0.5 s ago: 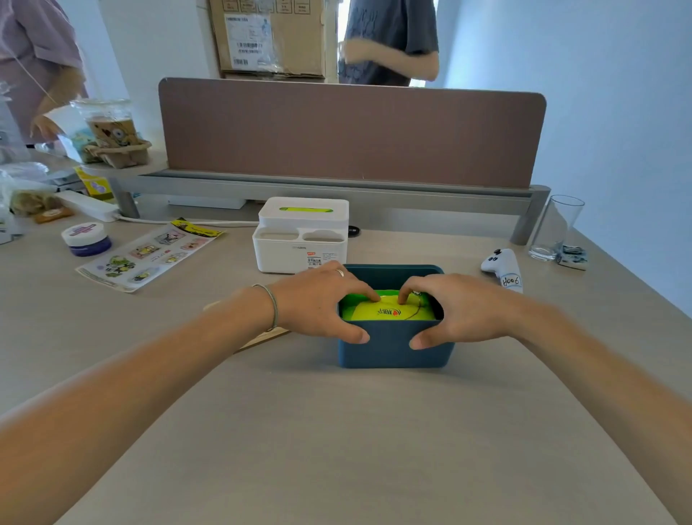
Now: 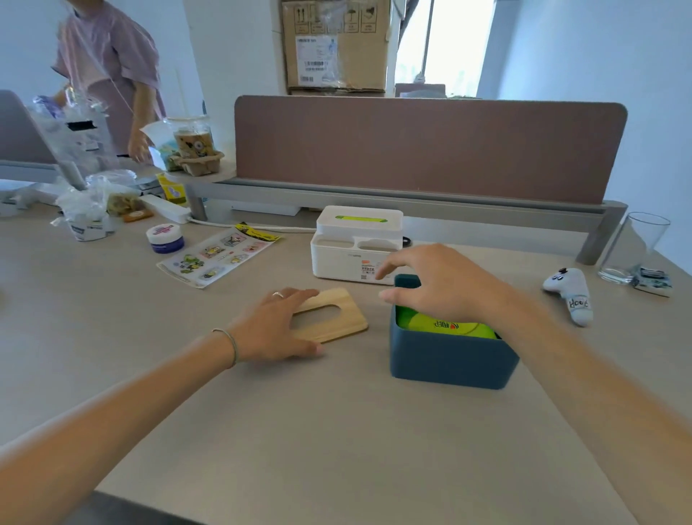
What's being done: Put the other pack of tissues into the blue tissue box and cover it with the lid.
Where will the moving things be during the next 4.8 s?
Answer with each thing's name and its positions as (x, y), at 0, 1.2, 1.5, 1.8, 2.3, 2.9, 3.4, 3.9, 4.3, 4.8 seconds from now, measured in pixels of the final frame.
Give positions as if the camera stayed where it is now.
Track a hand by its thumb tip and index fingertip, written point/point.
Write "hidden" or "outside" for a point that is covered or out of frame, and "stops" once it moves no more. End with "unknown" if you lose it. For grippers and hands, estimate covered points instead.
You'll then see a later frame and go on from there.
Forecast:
blue tissue box: (452, 346) (452, 346) (452, 346) (452, 346) (452, 346) (452, 346) (452, 346) (453, 348) (468, 307) (469, 259)
wooden slotted lid: (319, 316) (366, 276) (442, 287) (468, 301) (462, 302) (465, 301) (460, 305) (457, 306) (472, 268) (473, 227)
green tissue pack: (449, 324) (449, 324) (449, 324) (449, 324) (449, 324) (449, 324) (449, 324) (458, 308) (473, 269) (472, 228)
left hand: (325, 351)/(317, 291) (351, 315)/(349, 239) (420, 325)/(420, 248) (445, 335)/(445, 262) (435, 332)/(439, 262) (416, 336)/(425, 263) (421, 318)/(417, 277) (419, 321)/(420, 280) (438, 268)/(437, 242) (445, 232)/(445, 214)
right hand: (379, 291)/(375, 276) (408, 321)/(389, 229) (482, 335)/(461, 241) (512, 348)/(489, 257) (503, 345)/(483, 264) (506, 344)/(484, 269) (501, 332)/(483, 284) (497, 325)/(480, 287) (501, 279)/(498, 257) (495, 236)/(492, 223)

